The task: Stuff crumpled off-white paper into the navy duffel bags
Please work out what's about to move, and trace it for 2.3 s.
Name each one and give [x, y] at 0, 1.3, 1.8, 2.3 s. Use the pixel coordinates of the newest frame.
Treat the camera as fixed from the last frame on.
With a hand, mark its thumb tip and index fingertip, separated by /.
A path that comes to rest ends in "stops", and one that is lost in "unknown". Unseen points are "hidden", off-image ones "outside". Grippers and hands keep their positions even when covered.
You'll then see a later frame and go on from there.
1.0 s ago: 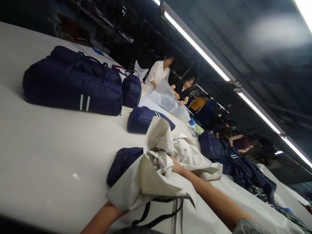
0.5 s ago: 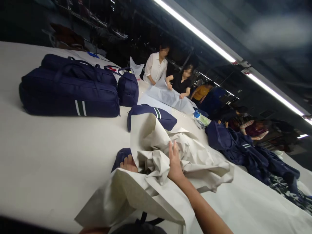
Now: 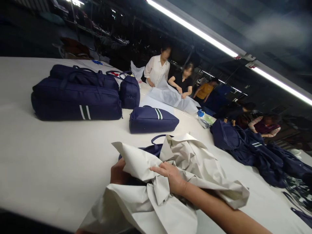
crumpled off-white paper sheet: [152, 194] [129, 182] [132, 194] [142, 186]
navy duffel bag: [139, 156] [114, 161] [121, 166] [119, 179]
left hand: [129, 163]/[129, 165] [132, 155]/[134, 157] [119, 181]/[114, 181] [139, 184]/[141, 174]

